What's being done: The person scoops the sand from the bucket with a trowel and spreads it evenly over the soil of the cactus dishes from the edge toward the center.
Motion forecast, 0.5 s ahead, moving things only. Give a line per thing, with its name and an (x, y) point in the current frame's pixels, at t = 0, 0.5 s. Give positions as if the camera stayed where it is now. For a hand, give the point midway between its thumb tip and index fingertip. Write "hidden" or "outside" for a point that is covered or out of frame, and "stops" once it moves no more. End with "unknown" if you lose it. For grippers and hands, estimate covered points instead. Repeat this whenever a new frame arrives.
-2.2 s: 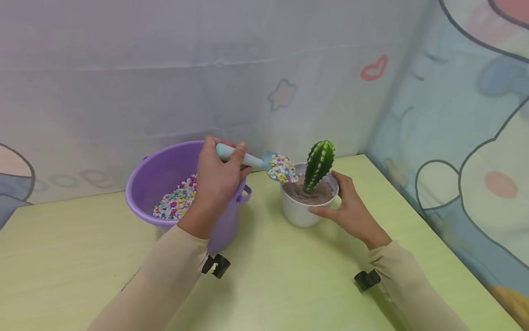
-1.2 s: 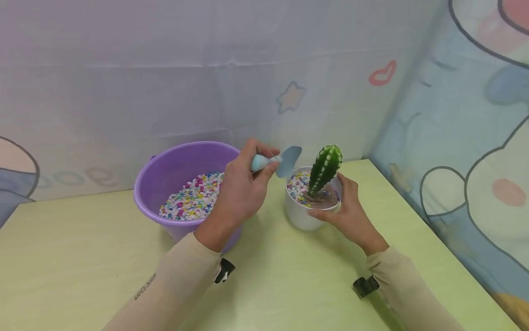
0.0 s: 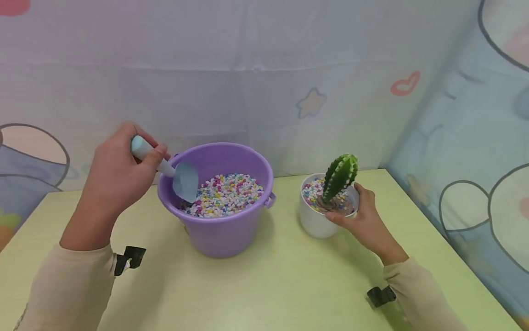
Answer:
light blue trowel: (168, 169) (180, 175)
left hand: (163, 148) (181, 156)

